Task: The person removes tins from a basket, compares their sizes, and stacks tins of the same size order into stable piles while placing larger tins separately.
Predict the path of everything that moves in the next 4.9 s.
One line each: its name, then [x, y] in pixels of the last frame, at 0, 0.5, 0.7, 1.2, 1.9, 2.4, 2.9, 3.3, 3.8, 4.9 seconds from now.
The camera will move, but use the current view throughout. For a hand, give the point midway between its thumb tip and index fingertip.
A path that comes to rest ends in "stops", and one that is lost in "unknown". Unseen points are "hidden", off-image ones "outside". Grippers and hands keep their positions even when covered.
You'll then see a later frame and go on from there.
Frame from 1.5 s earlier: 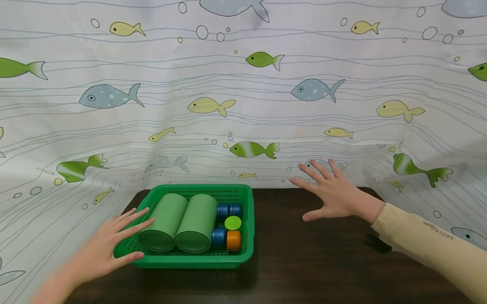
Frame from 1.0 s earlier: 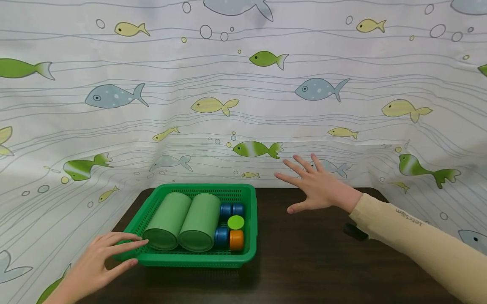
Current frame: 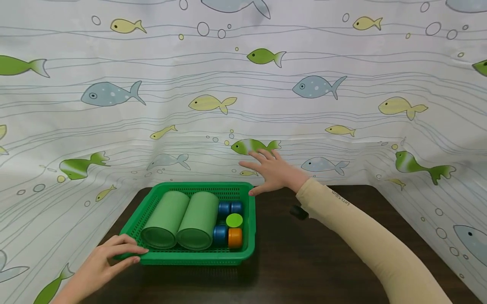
small blue tin: [224, 209] [224, 209] [224, 209] [224, 209] [224, 209] [223, 209] [224, 209] [226, 203] [235, 183] [269, 189]
right hand: [240, 179] [221, 181] [216, 184] [213, 195] [215, 205] [216, 209] [216, 211] [217, 203] [229, 183] [265, 190]

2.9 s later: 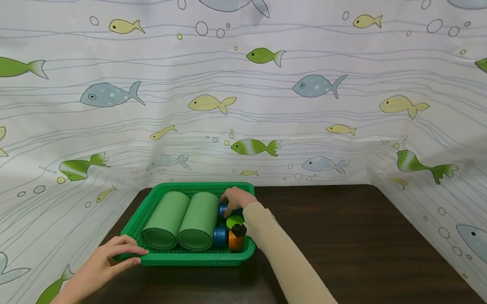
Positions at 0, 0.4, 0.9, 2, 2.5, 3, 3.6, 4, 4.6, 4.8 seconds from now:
small blue tin: [224, 209] [226, 203] [235, 184] [269, 189] [272, 198] [271, 204] [272, 209] [274, 216] [274, 220] [274, 222]
right hand: [216, 212] [217, 204] [229, 183] [265, 190] [267, 199] [267, 206] [268, 211] [269, 218] [270, 222] [270, 223]

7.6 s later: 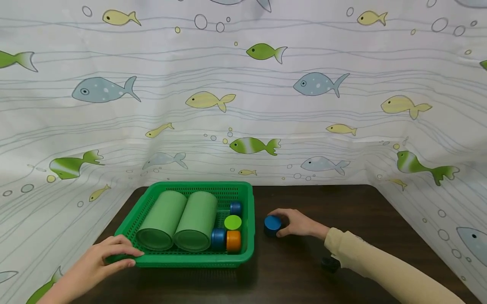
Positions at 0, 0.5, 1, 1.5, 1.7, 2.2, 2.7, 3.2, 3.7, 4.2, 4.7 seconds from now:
right hand: [269, 227] [269, 227] [269, 227] [269, 227] [269, 226] [270, 220] [261, 199] [240, 187] [222, 191] [217, 196] [216, 199]

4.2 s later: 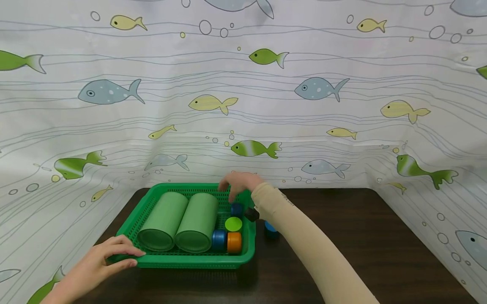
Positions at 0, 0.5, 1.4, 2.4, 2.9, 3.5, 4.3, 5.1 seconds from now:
small blue tin: [237, 210] [237, 210] [237, 211] [229, 212] [229, 208] [226, 202] [240, 195] [259, 192]
right hand: [218, 197] [217, 201] [225, 208] [223, 217] [221, 211] [219, 204] [235, 195] [252, 193]

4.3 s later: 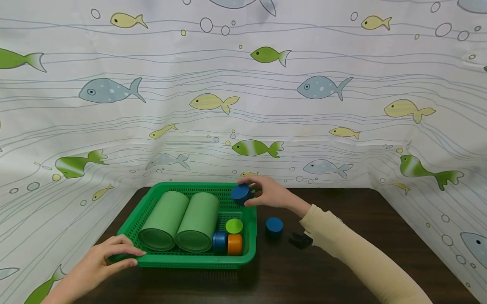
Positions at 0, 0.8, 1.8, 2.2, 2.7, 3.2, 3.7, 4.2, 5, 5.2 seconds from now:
small blue tin: [241, 195] [260, 192] [270, 198] [272, 202] [275, 210] [275, 216] stops
right hand: [236, 195] [253, 193] [264, 199] [267, 204] [269, 211] [270, 216] [270, 219] stops

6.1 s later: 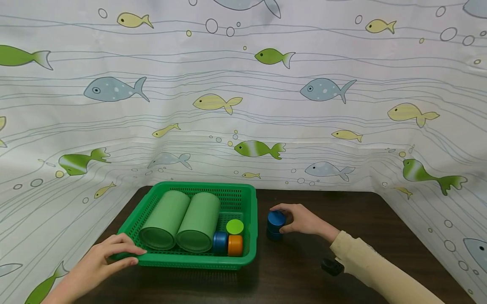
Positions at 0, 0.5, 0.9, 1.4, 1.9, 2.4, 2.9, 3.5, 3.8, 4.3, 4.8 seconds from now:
right hand: [272, 222] [272, 223] [270, 218] [254, 199] [231, 198] [217, 207] [218, 217] [221, 228] [223, 231] [224, 236] [226, 235]

